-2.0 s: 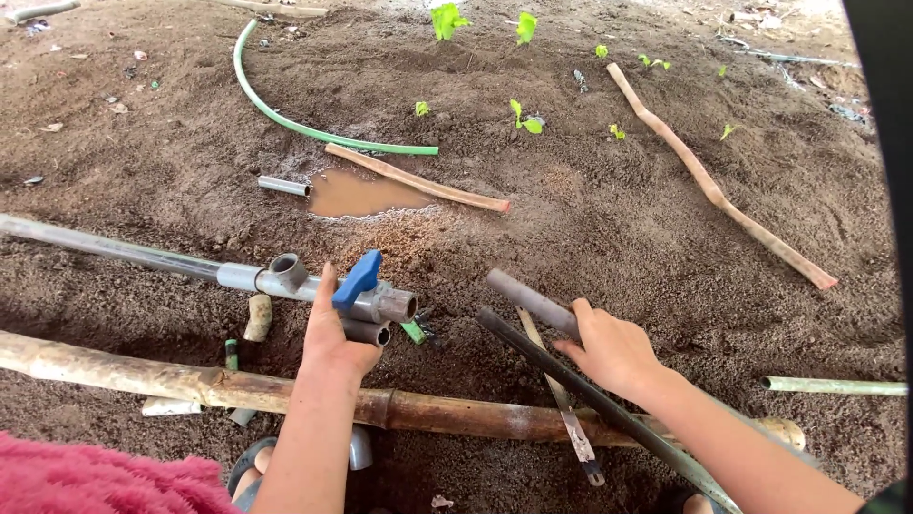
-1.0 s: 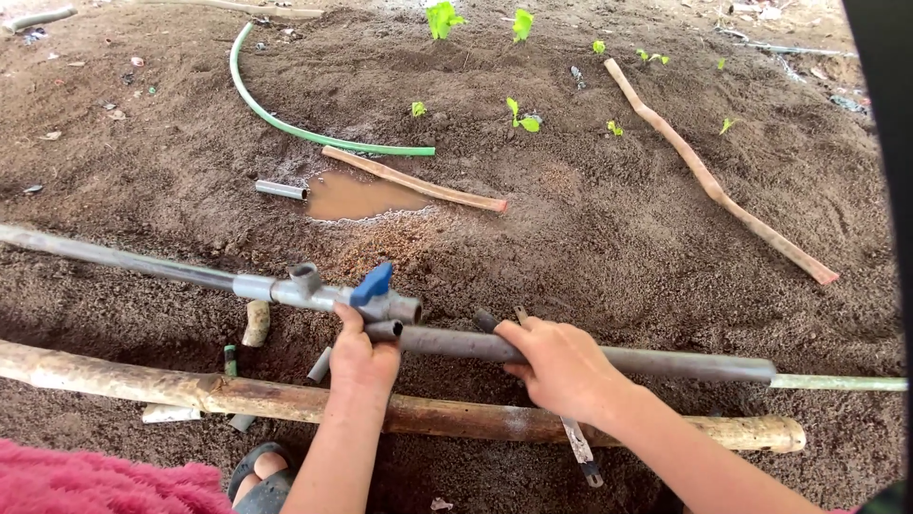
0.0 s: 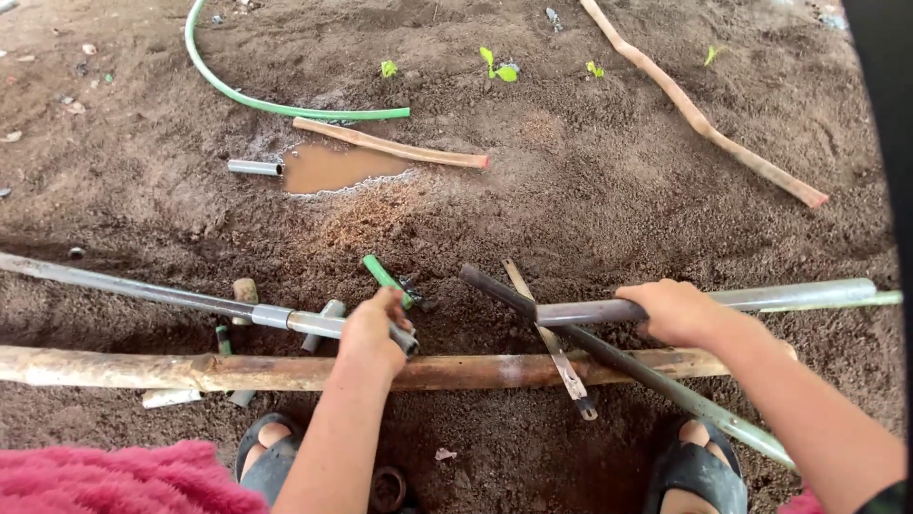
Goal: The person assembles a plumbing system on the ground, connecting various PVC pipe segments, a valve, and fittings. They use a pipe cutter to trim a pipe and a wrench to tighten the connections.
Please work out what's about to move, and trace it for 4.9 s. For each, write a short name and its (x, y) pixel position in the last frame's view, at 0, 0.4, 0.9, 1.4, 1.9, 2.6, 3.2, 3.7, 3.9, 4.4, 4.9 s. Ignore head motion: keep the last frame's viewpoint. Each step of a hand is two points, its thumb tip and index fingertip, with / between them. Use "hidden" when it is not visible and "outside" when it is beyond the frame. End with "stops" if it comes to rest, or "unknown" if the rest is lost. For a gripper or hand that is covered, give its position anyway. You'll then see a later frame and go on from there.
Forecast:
medium-length gray PVC pipe: (709, 301) (623, 279) (626, 306) (608, 320) (613, 296) (616, 280) stops
long black and greenish pipe: (635, 370) (635, 370) (635, 370) (635, 370) (635, 370) (627, 371) (623, 368) (598, 399) (606, 395) (609, 388) (589, 422)
short gray PVC connector pipe: (402, 340) (374, 361) hidden hidden hidden hidden hidden hidden hidden hidden hidden
gray PVC elbow fitting: (356, 412) (356, 412) (356, 412) (368, 416) (410, 360) (412, 245) stops
thick bamboo pole: (414, 373) (414, 373) (414, 373) (414, 373) (414, 373) (402, 380) (410, 378) (430, 389) (424, 408) stops
rusty hacksaw blade: (551, 343) (551, 343) (551, 343) (551, 343) (551, 343) (551, 343) (551, 343) (556, 342) (562, 343) (564, 339) (544, 360)
left hand: (396, 292)/(395, 298) (389, 304)/(387, 314) (333, 400)/(322, 401) (339, 409)/(331, 412) (380, 347)/(374, 350) (427, 388)/(419, 368) (445, 382)/(450, 359) (445, 420)/(447, 384) (449, 441)/(442, 401) (458, 435)/(410, 395) (466, 432)/(411, 406)
right hand: (639, 326)/(615, 298) (584, 299)/(556, 284) (586, 311)/(567, 295) (586, 325)/(558, 307) (589, 289)/(603, 255) (560, 364)/(571, 329) (565, 370)/(584, 359) (560, 396)/(562, 372) (571, 396)/(568, 377) (577, 391)/(566, 371) (554, 429)/(557, 385)

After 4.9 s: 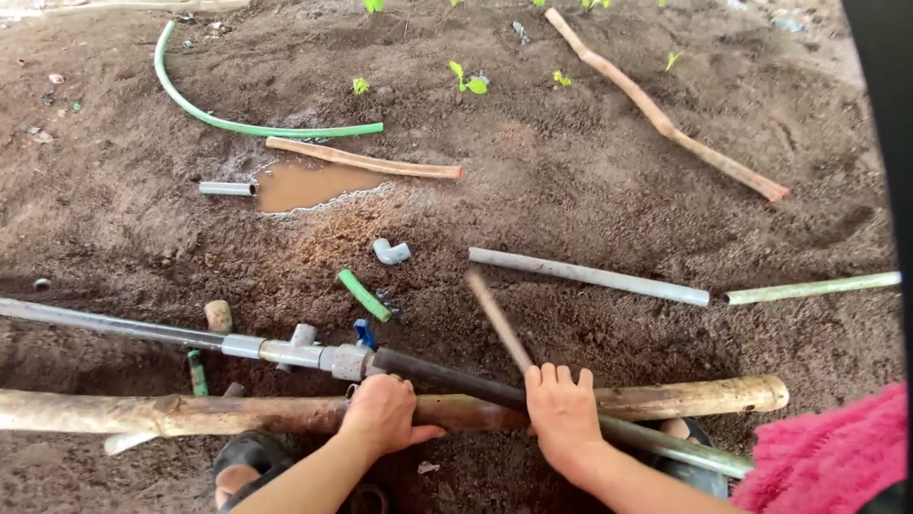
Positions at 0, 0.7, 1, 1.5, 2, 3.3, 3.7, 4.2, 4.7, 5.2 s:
long pipe with tee fitting and blue-handled valve: (241, 346) (241, 346) (241, 346) (241, 346) (241, 346) (242, 340) (237, 335) (202, 330) (183, 331) (185, 336)
long black and greenish pipe: (571, 414) (593, 407) (601, 329) (614, 321) (565, 331) stops
short gray PVC connector pipe: hidden hidden hidden (368, 408) (433, 365) (402, 365) (405, 352) (387, 355) (372, 355) (367, 365)
thick bamboo pole: (399, 413) (398, 441) stops
rusty hacksaw blade: (519, 354) (519, 359) (514, 266) (499, 324) stops
left hand: (449, 434)/(393, 411) (474, 428)/(415, 417) (383, 355)/(379, 365) (380, 350)/(373, 358) (420, 341)/(420, 323) (354, 333)/(356, 363) (357, 329)/(357, 351) (307, 304)/(336, 328) (311, 310)/(322, 322) (310, 318)/(330, 329)
right hand: (538, 424)/(538, 380) (561, 435)/(555, 395) (565, 334)/(561, 309) (562, 322)/(544, 287) (465, 333)/(478, 341) (407, 373)/(414, 370) (408, 360)/(416, 357) (391, 370)/(393, 351) (367, 357)/(377, 353) (367, 357)/(366, 362)

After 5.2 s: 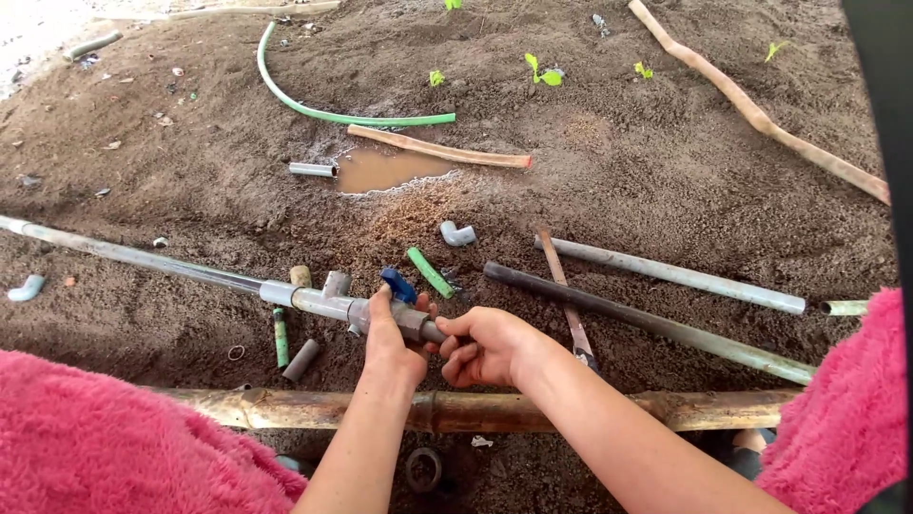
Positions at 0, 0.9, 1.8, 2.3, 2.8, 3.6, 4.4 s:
long pipe with tee fitting and blue-handled valve: (277, 293) (274, 295) (271, 291) (272, 294) (260, 306) (294, 316) (283, 361)
short gray PVC connector pipe: (435, 333) (433, 331) (428, 326) (433, 331) (414, 345) (458, 359) (476, 349)
left hand: (386, 285)/(401, 299) (381, 289)/(401, 300) (381, 280)/(399, 293) (369, 276)/(401, 308) (378, 301)/(385, 322) (342, 289)/(360, 303) (368, 303)/(373, 360)
right hand: (437, 325)/(435, 331) (427, 321)/(425, 336) (428, 303)/(443, 329) (446, 348)/(459, 348) (412, 364)/(430, 367) (465, 375)/(479, 368) (488, 359)/(496, 364)

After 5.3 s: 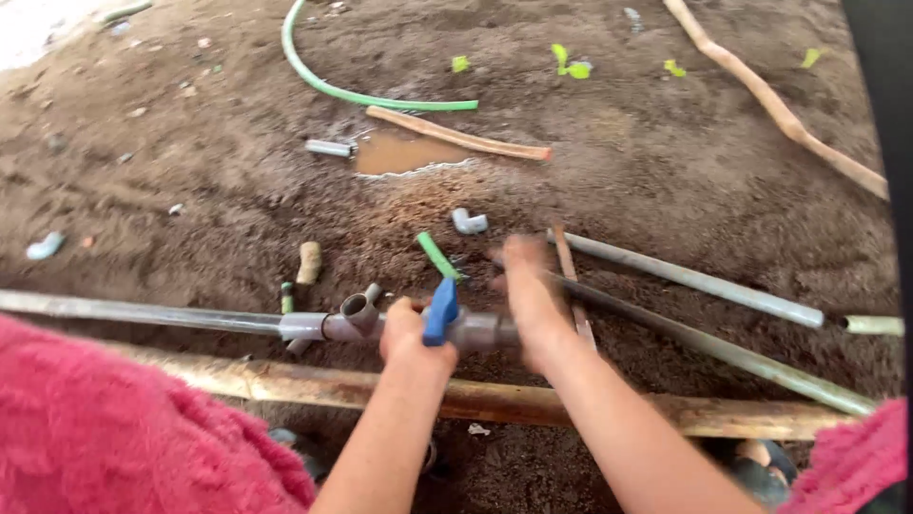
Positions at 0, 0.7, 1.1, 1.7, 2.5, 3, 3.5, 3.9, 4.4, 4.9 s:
long pipe with tee fitting and blue-handled valve: (301, 326) (313, 316) (321, 305) (336, 295) (320, 285) (313, 269) (309, 268) (313, 274) (323, 290) (324, 293)
long black and greenish pipe: (689, 336) (707, 336) (714, 331) (770, 212) (794, 276) (792, 303) (779, 309) (774, 307) (792, 279) (793, 265)
short gray PVC connector pipe: (506, 333) (507, 328) (507, 317) (516, 297) (513, 276) (512, 255) (511, 252) (513, 264) (514, 285) (510, 285)
left hand: (418, 309)/(411, 309) (423, 302)/(421, 306) (425, 283)/(421, 297) (439, 267)/(433, 277) (414, 245)/(414, 262) (407, 224)/(408, 243) (409, 221)/(414, 234) (416, 234)/(418, 249) (423, 257)/(424, 269) (423, 260)/(423, 274)
right hand: (559, 230)/(536, 251) (661, 306)/(646, 326) (696, 310)/(697, 328) (710, 208)/(713, 227) (818, 276)/(822, 283) (814, 304)/(821, 316) (797, 298)/(795, 320) (809, 296)/(809, 319) (910, 256)/(900, 266) outside

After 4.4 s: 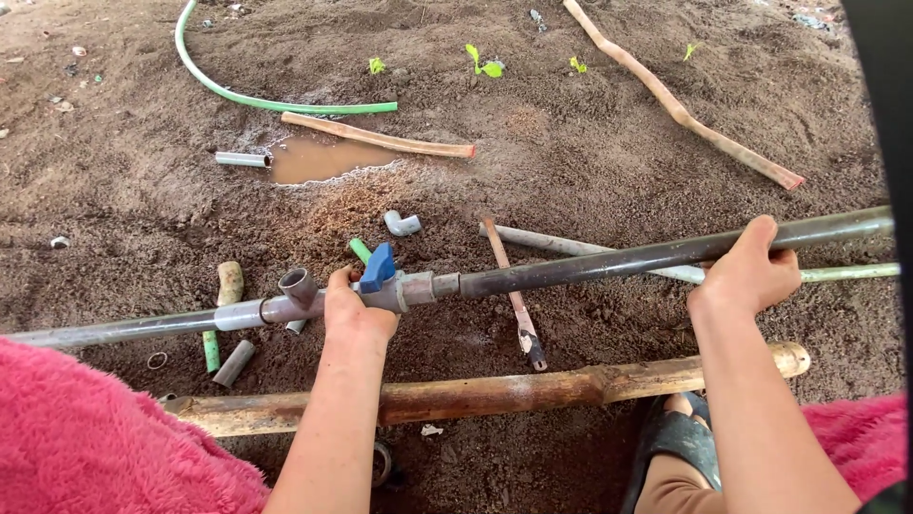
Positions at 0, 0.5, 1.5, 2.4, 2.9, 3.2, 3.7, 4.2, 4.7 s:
long pipe with tee fitting and blue-handled valve: (238, 316) (240, 318) (243, 321) (246, 328) (247, 316) (247, 321) (250, 325) (255, 327) (263, 346)
long black and greenish pipe: (685, 251) (684, 239) (676, 255) (676, 238) (687, 265) (680, 256) (685, 247) (684, 263) (689, 279)
left hand: (349, 267)/(351, 280) (349, 271)/(351, 285) (353, 275)/(354, 287) (357, 287)/(352, 300) (351, 271)/(348, 282) (355, 277)/(352, 282) (351, 283)/(353, 293) (361, 286)/(358, 303) (349, 301)/(362, 314)
right hand: (769, 222)/(763, 231) (804, 200)/(791, 211) (740, 226)/(750, 228) (712, 178)/(728, 210) (699, 241)/(707, 252) (714, 226)/(716, 233) (724, 197)/(732, 221) (680, 242)/(686, 250) (640, 261)/(626, 276)

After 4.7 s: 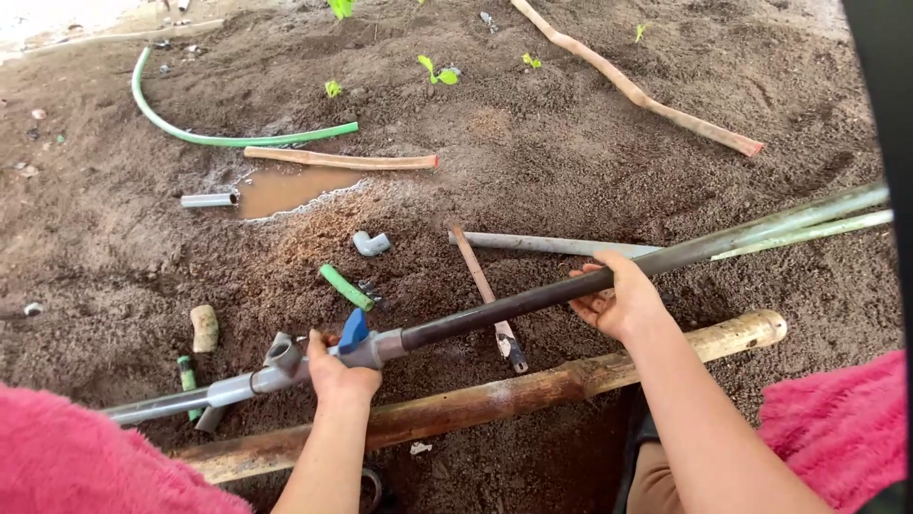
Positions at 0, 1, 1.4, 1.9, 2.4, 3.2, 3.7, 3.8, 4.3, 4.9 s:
long pipe with tee fitting and blue-handled valve: (231, 390) (250, 404) (260, 404) (263, 406) (235, 409) (206, 387) (217, 397) (211, 402) (245, 421) (249, 423)
long black and greenish pipe: (649, 264) (673, 295) (675, 304) (639, 325) (607, 326) (573, 318) (554, 330) (560, 331) (587, 355) (597, 356)
left hand: (316, 331)/(331, 342) (332, 348)/(349, 352) (342, 354)/(359, 355) (348, 348)/(367, 352) (323, 347)/(347, 357) (311, 323)/(330, 338) (252, 393)/(241, 405) (237, 393)/(208, 406) (351, 498)/outside (373, 484)/(357, 492)
right hand: (599, 253)/(589, 268) (589, 297)/(610, 315) (532, 332)/(586, 307) (464, 371)/(450, 356) (428, 370)/(419, 351) (371, 368)/(386, 334) (379, 369)/(386, 343) (379, 382)/(386, 351) (403, 403)/(414, 377) (409, 401)/(416, 375)

